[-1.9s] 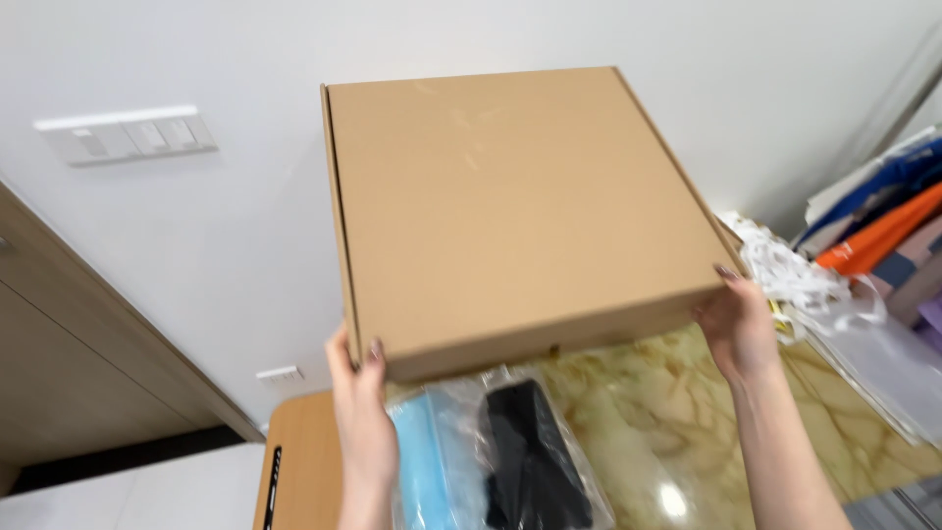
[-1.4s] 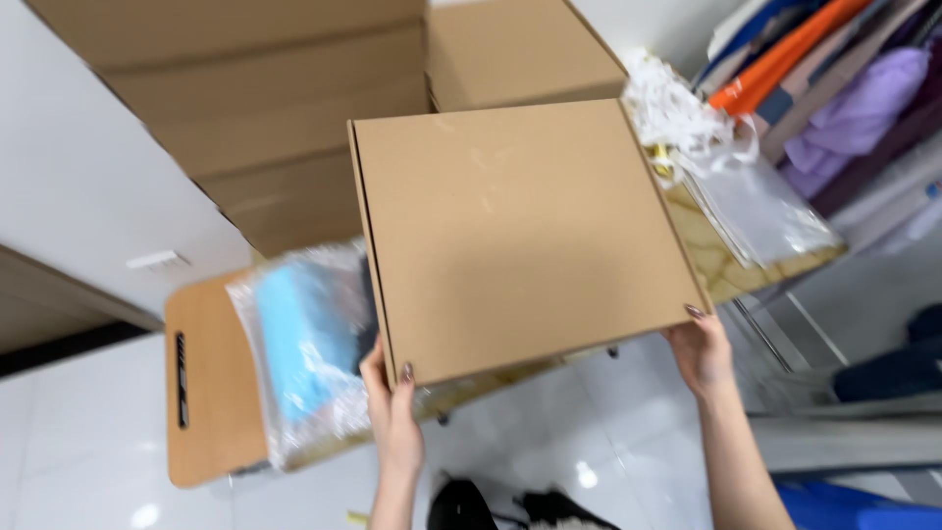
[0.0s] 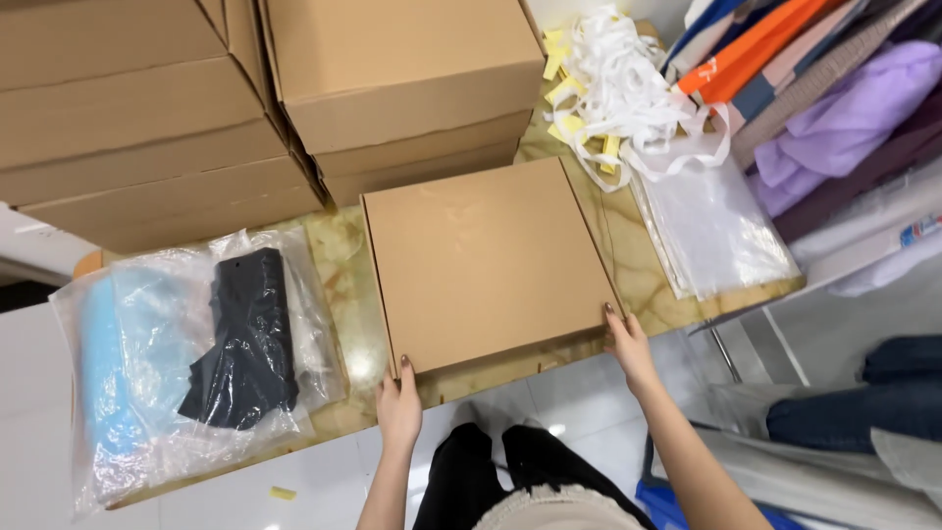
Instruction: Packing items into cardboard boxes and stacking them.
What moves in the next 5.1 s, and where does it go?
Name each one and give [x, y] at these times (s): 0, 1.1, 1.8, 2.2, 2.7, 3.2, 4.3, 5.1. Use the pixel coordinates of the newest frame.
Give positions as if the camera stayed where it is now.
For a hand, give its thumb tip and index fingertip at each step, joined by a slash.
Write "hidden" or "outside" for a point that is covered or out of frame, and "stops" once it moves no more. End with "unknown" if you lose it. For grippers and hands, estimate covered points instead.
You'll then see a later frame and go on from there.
brown cardboard mailer box: [486, 268] [490, 275] [479, 209] [484, 209] [494, 216] [520, 194] stops
black garment in clear plastic bag: [247, 342] [247, 342] [247, 342] [247, 342] [247, 342] [247, 342] [266, 371] [263, 370]
left hand: [404, 360]/[390, 365] [430, 393]/[428, 438] [374, 198]/[305, 179] [326, 151]/[322, 160] [337, 211]/[296, 192] [236, 449]/[220, 462] [258, 462]/[263, 462] [239, 458]/[251, 454]
right hand: [610, 309]/[610, 324] [647, 321]/[647, 323] [599, 146]/[633, 97] [619, 98]/[616, 113] [556, 136]/[580, 84] [374, 214]/[352, 195] [288, 319]/[292, 312] [218, 304]/[213, 258]

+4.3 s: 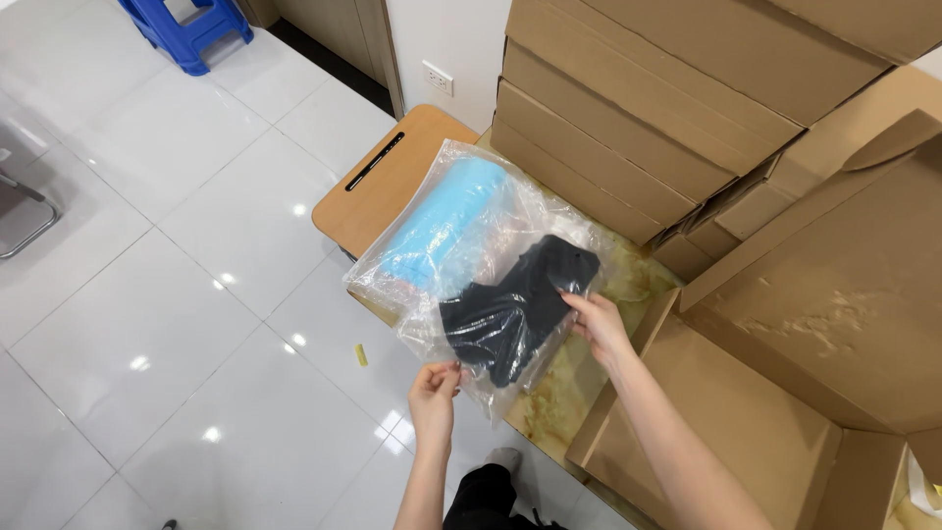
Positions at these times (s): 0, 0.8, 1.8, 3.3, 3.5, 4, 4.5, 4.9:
brown cardboard mailer box: [787, 383] [787, 383] [787, 383] [759, 387] [749, 420] [733, 475] [698, 445] [707, 432]
black garment in clear plastic bag: [511, 312] [510, 309] [679, 369] [763, 446] [763, 446] hidden hidden hidden
left hand: [456, 365]/[456, 369] [455, 353]/[455, 354] [594, 329]/[592, 345] [754, 251]/[732, 256] [693, 313]/[677, 318] [643, 482]/[627, 417] [542, 500]/[608, 468] [586, 500]/[628, 465]
right hand: [561, 297]/[564, 294] [534, 240]/[554, 204] [816, 378]/[828, 402] outside outside outside outside outside

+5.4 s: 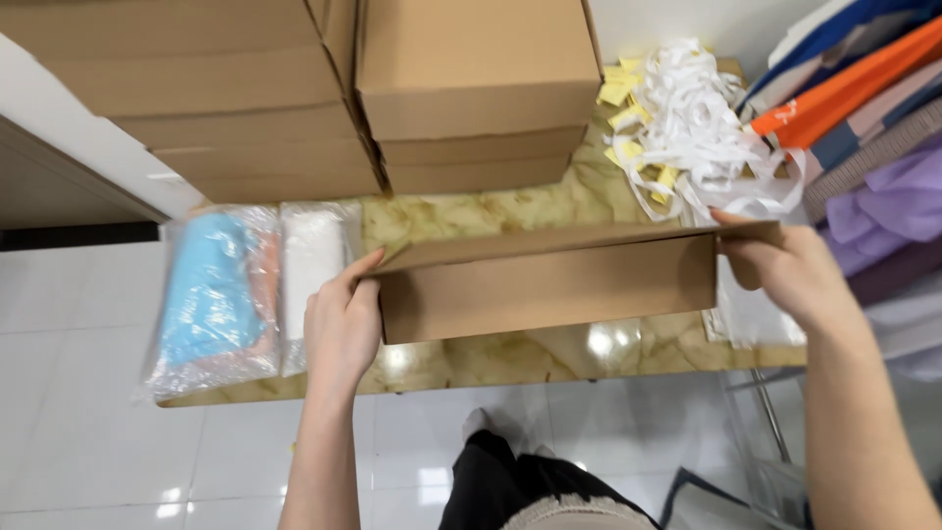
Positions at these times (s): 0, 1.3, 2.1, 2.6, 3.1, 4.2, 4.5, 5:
brown cardboard mailer box: [548, 287] [525, 215] [523, 221] [518, 285] [510, 276] [531, 291] [548, 311] [622, 175]
left hand: [362, 291]/[384, 254] [410, 199]/[398, 171] [411, 205]/[390, 174] [426, 354]/[394, 309] [484, 338]/[470, 305] [427, 332]/[412, 312] [412, 303]/[418, 309] [377, 178]/[385, 175]
right hand: [728, 245]/[708, 223] [649, 181]/[652, 150] [621, 189]/[648, 150] [617, 354]/[656, 298] [532, 338]/[544, 300] [644, 321]/[656, 299] [697, 296]/[698, 296] [904, 143]/[903, 148]

